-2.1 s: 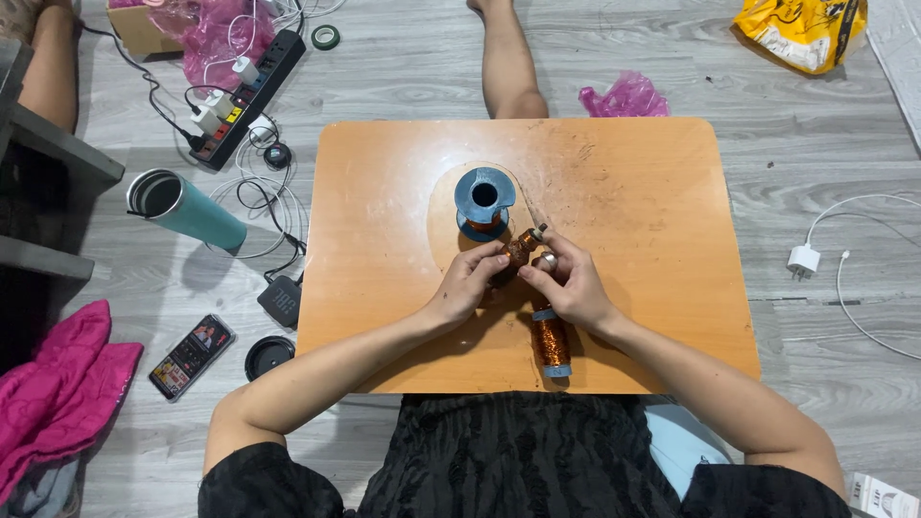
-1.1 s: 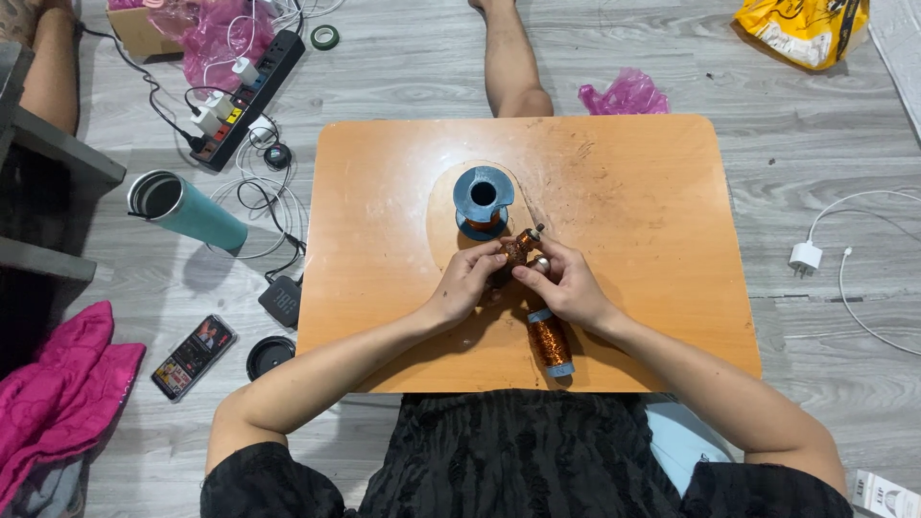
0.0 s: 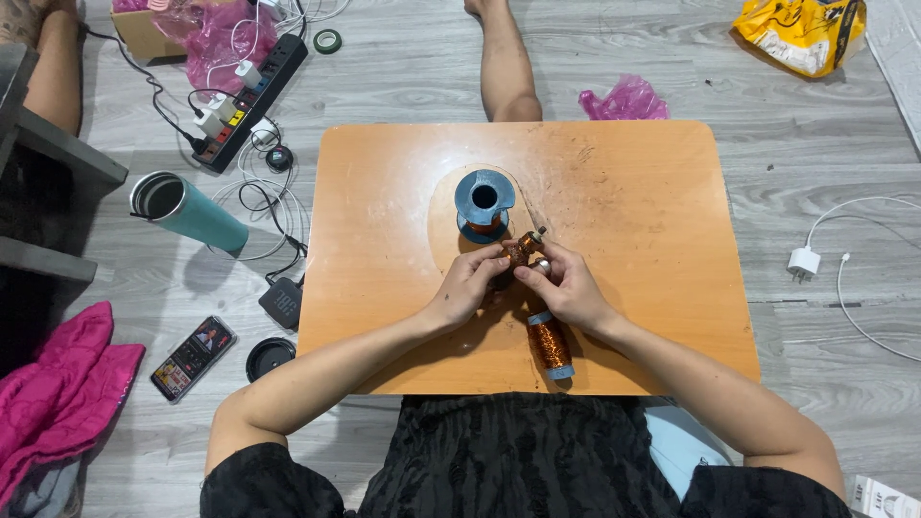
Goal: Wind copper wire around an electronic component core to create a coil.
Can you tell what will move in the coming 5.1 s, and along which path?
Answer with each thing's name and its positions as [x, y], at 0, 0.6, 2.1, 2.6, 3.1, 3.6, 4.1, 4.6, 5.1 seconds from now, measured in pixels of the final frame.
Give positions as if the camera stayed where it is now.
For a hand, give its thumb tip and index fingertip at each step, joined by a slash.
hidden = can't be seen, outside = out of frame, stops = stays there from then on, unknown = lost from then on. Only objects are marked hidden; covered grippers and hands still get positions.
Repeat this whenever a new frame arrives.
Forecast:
right hand: [520, 272]/[515, 233] [524, 268]/[511, 233] [521, 265]/[514, 233] [519, 264]/[512, 233] [517, 266]/[510, 229] [522, 265]/[515, 226] [520, 269]/[510, 254] [522, 265]/[519, 224] [517, 273]/[507, 237]

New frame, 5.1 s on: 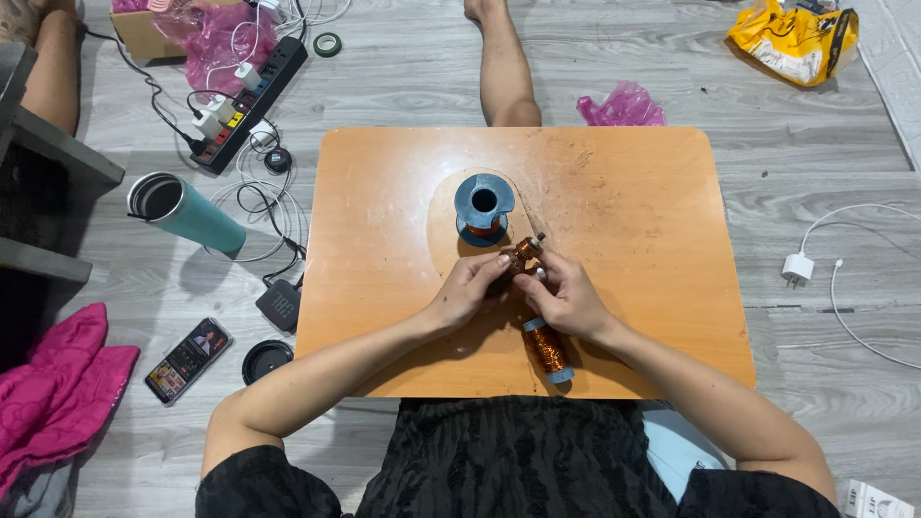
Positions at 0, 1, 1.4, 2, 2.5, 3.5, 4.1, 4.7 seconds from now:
left hand: [507, 260]/[521, 275] [509, 266]/[521, 273] [510, 265]/[515, 276] [510, 254]/[509, 275] [516, 267]/[515, 282] [510, 267]/[516, 263] stops
right hand: [516, 277]/[506, 241] [519, 278]/[508, 253] [513, 270]/[511, 262] [520, 274]/[512, 248] [519, 273]/[515, 247] [519, 269]/[512, 251] [517, 271]/[505, 245] [517, 268]/[504, 248]

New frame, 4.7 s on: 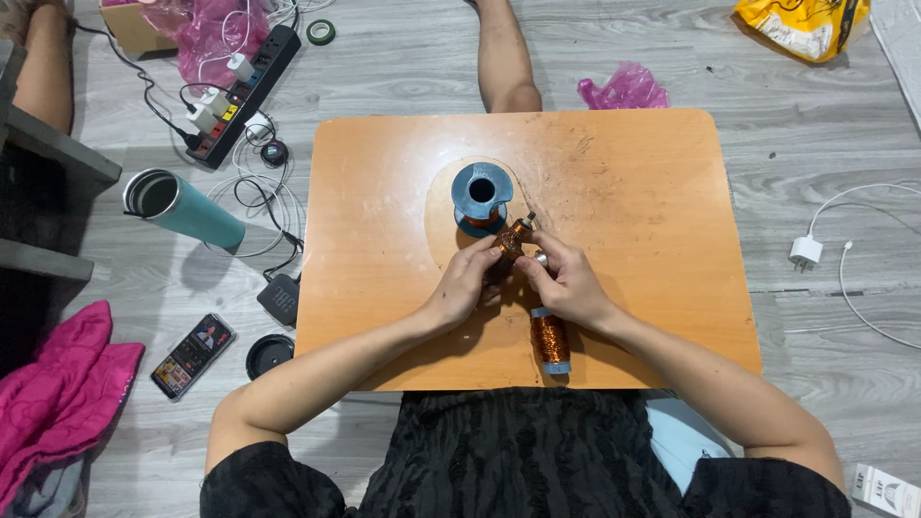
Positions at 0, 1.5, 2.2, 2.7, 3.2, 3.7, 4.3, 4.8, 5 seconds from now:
right hand: [517, 260]/[503, 240] [524, 258]/[513, 234] [518, 261]/[513, 219] stops

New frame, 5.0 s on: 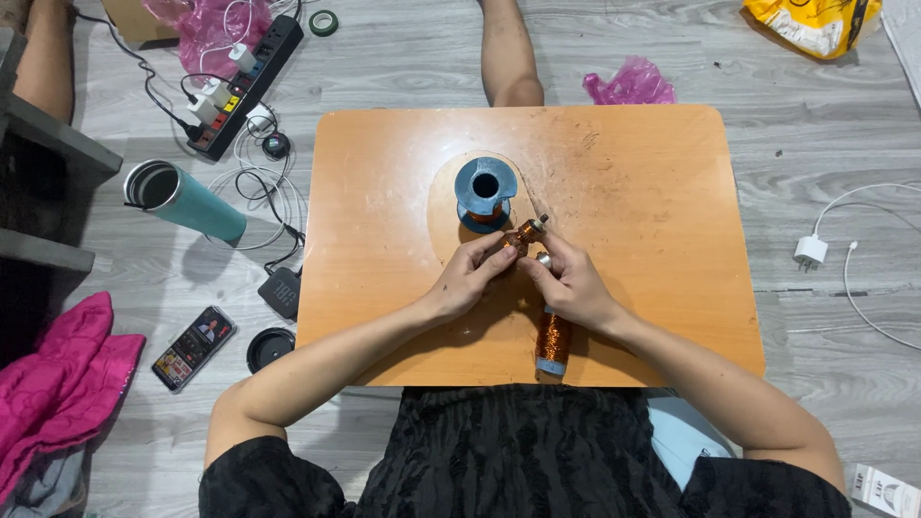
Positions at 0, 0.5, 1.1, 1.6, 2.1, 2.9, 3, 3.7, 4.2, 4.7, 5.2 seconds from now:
left hand: [512, 247]/[517, 260] [499, 237]/[513, 253] [498, 237]/[514, 242] [497, 235]/[515, 235] [501, 241]/[515, 242] [500, 249]/[501, 277] [501, 249]/[518, 263] [502, 237]/[509, 243] [507, 237]/[513, 237] [499, 233]/[516, 239] [510, 242]/[531, 236]
right hand: [522, 260]/[513, 221] [522, 262]/[508, 230] [528, 249]/[516, 250] [529, 253]/[521, 268] [527, 255]/[519, 273] [519, 261]/[501, 230] [525, 264]/[507, 233] [526, 258]/[517, 223] [519, 255]/[523, 242] [520, 252]/[528, 222] [521, 254]/[517, 227]

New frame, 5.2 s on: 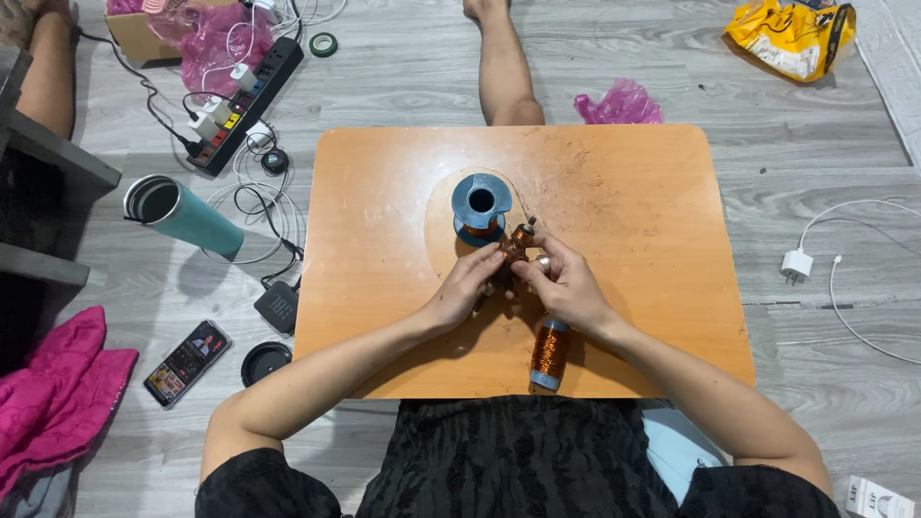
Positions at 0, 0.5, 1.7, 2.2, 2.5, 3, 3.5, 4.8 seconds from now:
left hand: [505, 255]/[525, 249] [508, 254]/[525, 257] [499, 250]/[515, 263] [510, 261]/[522, 267] [497, 249]/[512, 257] stops

